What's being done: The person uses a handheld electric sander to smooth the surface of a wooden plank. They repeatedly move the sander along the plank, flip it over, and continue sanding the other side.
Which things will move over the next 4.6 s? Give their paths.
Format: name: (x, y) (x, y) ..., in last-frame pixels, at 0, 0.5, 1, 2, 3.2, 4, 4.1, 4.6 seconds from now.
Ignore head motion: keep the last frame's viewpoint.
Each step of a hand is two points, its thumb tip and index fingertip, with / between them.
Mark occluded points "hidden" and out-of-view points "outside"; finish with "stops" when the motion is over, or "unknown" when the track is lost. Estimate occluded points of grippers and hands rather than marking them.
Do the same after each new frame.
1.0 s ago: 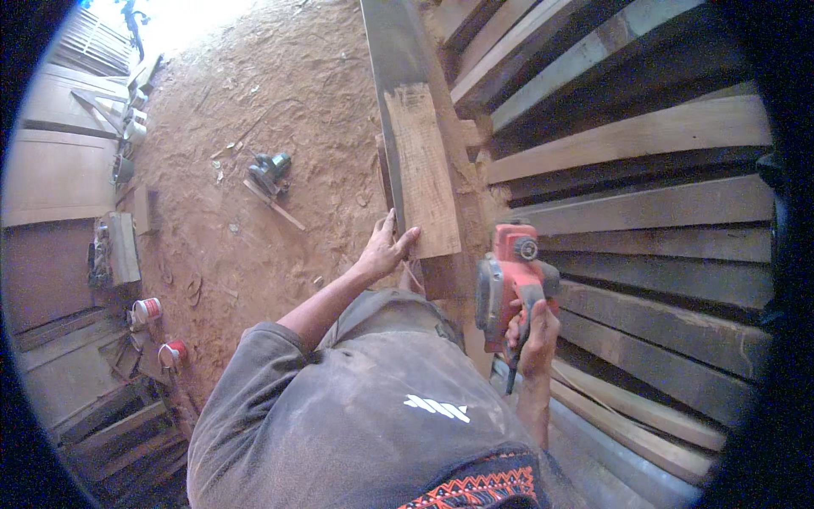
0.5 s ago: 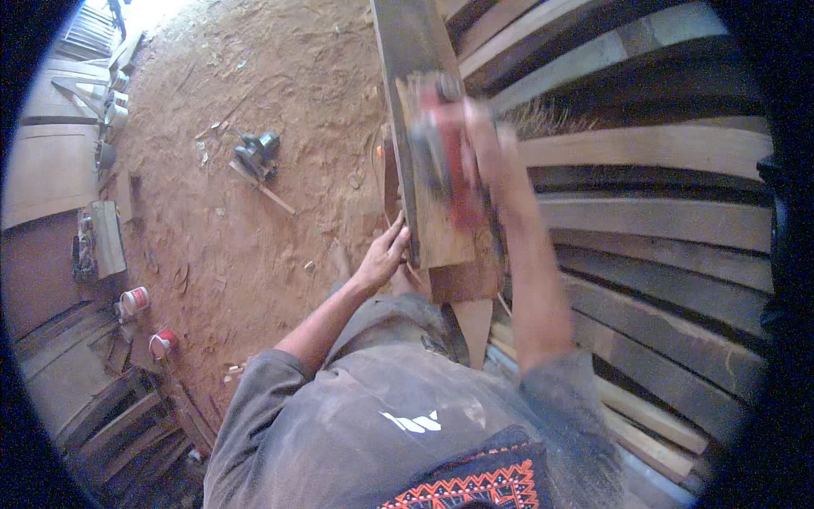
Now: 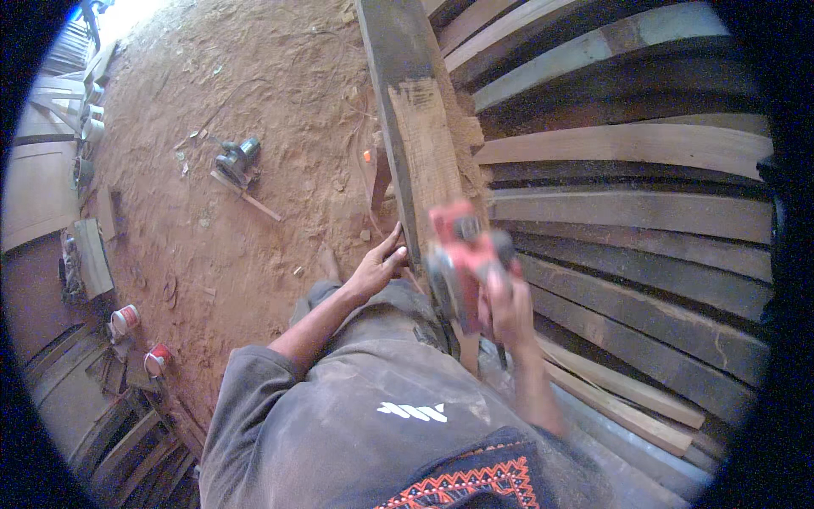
red and gray electric planer: (468, 265) (457, 294) (426, 182) (420, 229) (449, 187) (467, 257) (474, 295) (441, 189)
left hand: (405, 251)/(398, 226) (304, 272)/(307, 269) (278, 239)/(280, 235) (238, 291)/(241, 292) (274, 273)/(275, 275) (296, 255)/(297, 253) (285, 267)/(285, 267) (281, 233)/(279, 229)
right hand: (494, 270)/(479, 294) (482, 302)/(470, 319) (452, 166)/(443, 180) (456, 214)/(434, 231) (476, 178)/(471, 203) (492, 270)/(484, 288) (487, 312)/(480, 316) (466, 190)/(459, 168)

